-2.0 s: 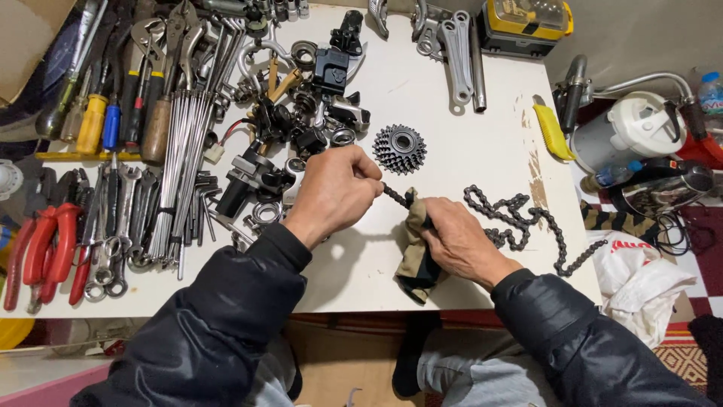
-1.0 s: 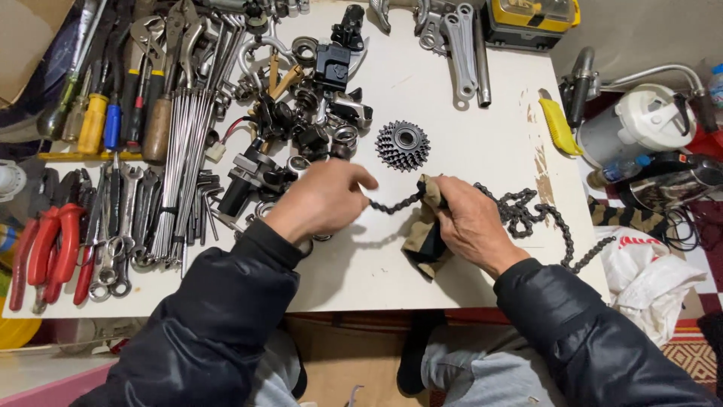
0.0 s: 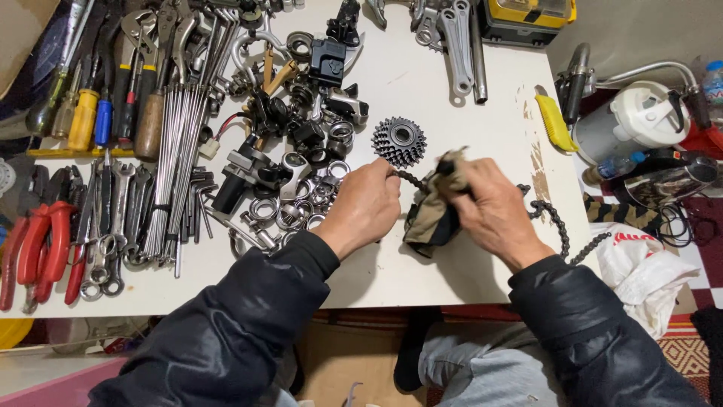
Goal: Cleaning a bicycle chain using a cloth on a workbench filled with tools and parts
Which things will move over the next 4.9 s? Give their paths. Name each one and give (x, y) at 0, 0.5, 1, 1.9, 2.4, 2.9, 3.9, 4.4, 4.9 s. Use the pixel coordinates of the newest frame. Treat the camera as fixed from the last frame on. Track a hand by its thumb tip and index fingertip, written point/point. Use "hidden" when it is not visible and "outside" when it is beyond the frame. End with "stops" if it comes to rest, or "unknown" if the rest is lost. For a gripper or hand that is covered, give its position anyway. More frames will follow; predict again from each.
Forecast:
dark metal bicycle chain: (535, 208) (515, 196) (531, 198) (533, 197) (526, 193) (525, 191) (552, 209) (527, 195) (533, 198)
tan and black cloth: (436, 208) (418, 205) (446, 203) (417, 197) (432, 200) (412, 201) (452, 153) (424, 165) (446, 168)
left hand: (392, 182)/(395, 184) (407, 184)/(404, 196) (397, 145)/(398, 157) (401, 147)/(403, 159) (381, 129)/(386, 144) (395, 142)/(399, 157) (409, 156)/(412, 163) (408, 162)/(410, 174) (380, 126)/(386, 144)
right hand: (445, 189)/(452, 187) (428, 213)/(406, 171) (464, 211)/(449, 177) (443, 210)/(423, 167) (444, 191)/(428, 163) (447, 203)/(425, 163) (452, 157)/(457, 143) (414, 194)/(431, 181) (440, 192)/(445, 171)

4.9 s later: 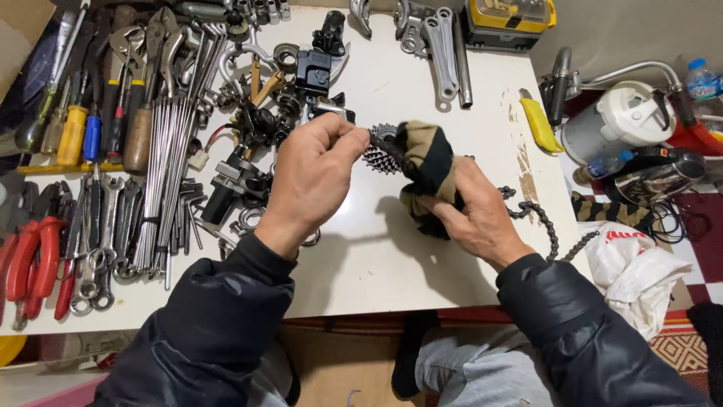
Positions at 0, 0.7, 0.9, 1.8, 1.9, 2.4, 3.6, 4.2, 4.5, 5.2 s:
dark metal bicycle chain: (511, 199) (498, 194) (507, 196) (499, 197) (499, 200) (498, 197) (434, 182) (389, 203) (485, 195) (505, 208)
tan and black cloth: (428, 172) (421, 188) (436, 179) (410, 181) (412, 179) (415, 183) (488, 194) (475, 176) (373, 180) (393, 197)
left hand: (359, 134)/(366, 150) (335, 114)/(351, 126) (327, 112)/(343, 126) (406, 198)/(397, 179) (409, 197)/(404, 177) (394, 199)/(398, 196) (308, 122)/(315, 131) (271, 114)/(287, 122) (320, 146)/(331, 157) (363, 197)/(354, 217)
right hand: (423, 196)/(427, 176) (420, 204)/(420, 191) (431, 192)/(432, 180) (405, 200)/(405, 189) (404, 201)/(404, 186) (409, 205)/(409, 187) (491, 200)/(504, 194) (461, 172)/(490, 152) (381, 192)/(382, 127) (400, 202)/(392, 171)

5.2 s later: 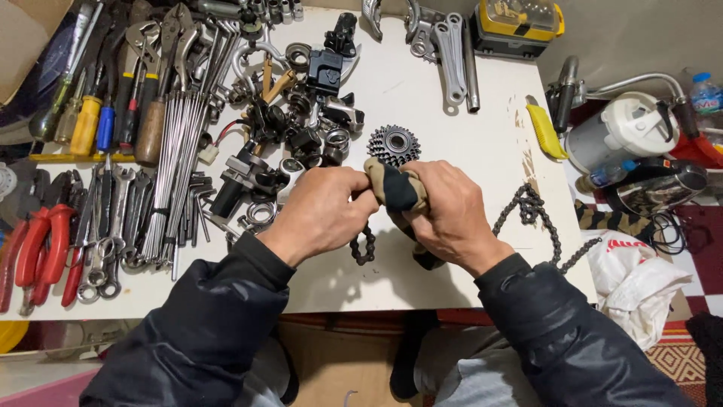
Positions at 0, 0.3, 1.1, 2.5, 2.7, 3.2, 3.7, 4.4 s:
dark metal bicycle chain: (508, 210) (508, 210) (502, 213) (499, 215) (493, 211) (402, 187) (494, 214) (400, 191)
tan and black cloth: (399, 197) (410, 196) (376, 197) (378, 197) (390, 201) (438, 213) (384, 199) (442, 212)
left hand: (370, 195)/(360, 215) (350, 173)/(356, 188) (354, 176)/(361, 187) (365, 182)/(369, 194) (367, 179)/(369, 192) (338, 161)/(344, 171) (365, 181)/(367, 193) (342, 165)/(344, 174)
right hand: (405, 202)/(398, 171) (412, 204)/(407, 187) (389, 213)/(373, 161) (389, 206)/(371, 177) (403, 200)/(390, 185) (452, 219)/(448, 206) (386, 208)/(376, 177) (436, 198)/(455, 189)

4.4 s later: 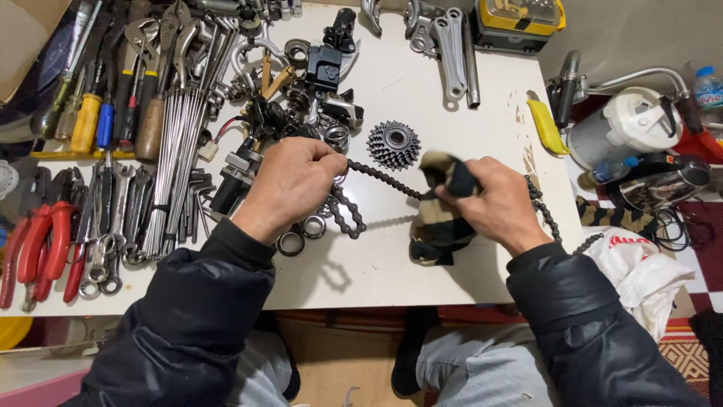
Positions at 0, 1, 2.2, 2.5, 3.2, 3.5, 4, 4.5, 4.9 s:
dark metal bicycle chain: (401, 187) (491, 199) (383, 177) (382, 167) (371, 167) (373, 162) (495, 206) (392, 160) (384, 134)
tan and black cloth: (443, 208) (404, 188) (425, 194) (421, 187) (414, 185) (421, 186) (389, 182) (445, 192) (455, 168)
left hand: (342, 160)/(345, 170) (356, 178)/(363, 191) (339, 165)/(348, 172) (326, 146)/(333, 151) (342, 154)/(347, 167) (328, 150)/(337, 159) (363, 173)/(369, 183) (328, 136)/(339, 144) (330, 130)/(345, 132)
right hand: (437, 194)/(456, 185) (411, 208)/(406, 178) (435, 213)/(427, 191) (415, 210)/(421, 189) (419, 206)/(411, 185) (413, 205)/(417, 184) (385, 201)/(384, 179) (435, 194)/(444, 189) (447, 169)/(448, 157)

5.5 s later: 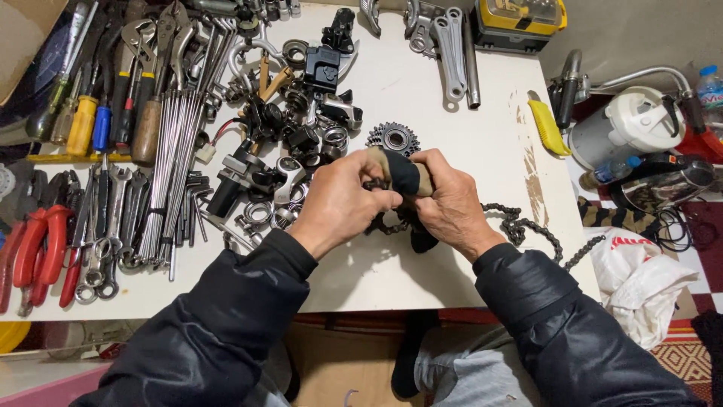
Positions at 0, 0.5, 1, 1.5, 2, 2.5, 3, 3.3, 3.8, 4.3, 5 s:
dark metal bicycle chain: (393, 228) (393, 233) (393, 242) (391, 194) (379, 233) (387, 226) (385, 236) (386, 219) (379, 236) (380, 217) (382, 215)
tan and black cloth: (404, 183) (405, 190) (407, 192) (436, 186) (398, 188) (398, 195) (386, 195) (416, 190) (388, 190) (419, 192) (409, 192)
left hand: (401, 201)/(385, 180) (395, 210)/(385, 203) (403, 218)/(383, 201) (368, 205)/(372, 211) (379, 197)/(380, 208) (386, 213)/(387, 223) (382, 209)/(379, 215) (382, 203)/(380, 210) (382, 205)/(380, 214) (375, 201)/(373, 206) (374, 199)/(372, 206)
right hand: (408, 191)/(406, 166) (403, 200)/(403, 174) (414, 197)/(403, 177) (454, 198)/(441, 177) (413, 211)/(389, 173) (425, 214)/(403, 188) (401, 223)/(383, 186) (437, 208)/(426, 192) (412, 223)/(386, 179) (445, 210)/(432, 202) (436, 211)/(422, 200)

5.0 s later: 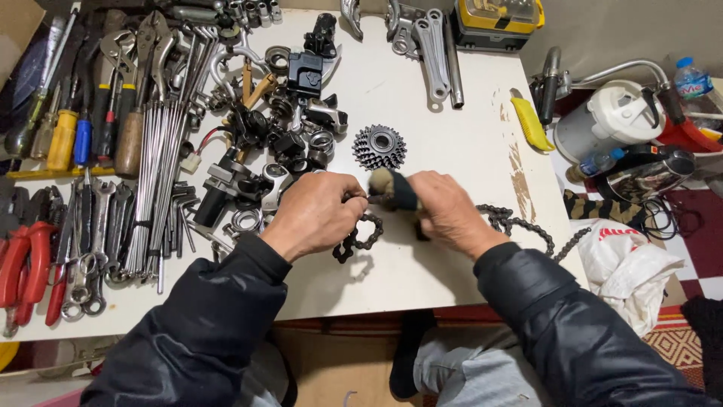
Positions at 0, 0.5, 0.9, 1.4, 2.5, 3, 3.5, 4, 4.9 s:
dark metal bicycle chain: (371, 217) (370, 206) (367, 213) (355, 244) (367, 217) (373, 189) (367, 220) (380, 189) (376, 196)
tan and black cloth: (398, 192) (406, 188) (398, 173) (367, 204) (378, 193) (424, 192) (382, 198) (431, 195) (424, 201)
left hand: (361, 201)/(360, 208) (356, 193)/(357, 198) (357, 201)/(358, 208) (354, 206)/(352, 211) (356, 201)/(357, 213) (343, 191)/(344, 198) (362, 207)/(355, 219) (351, 195)/(351, 201) (354, 201)/(357, 207)
right hand: (425, 210)/(410, 200) (424, 206)/(420, 201) (417, 199)/(402, 151) (384, 218)/(355, 187) (408, 212)/(387, 190) (444, 210)/(430, 190) (404, 204)/(388, 199) (457, 210)/(443, 195) (436, 207)/(434, 203)

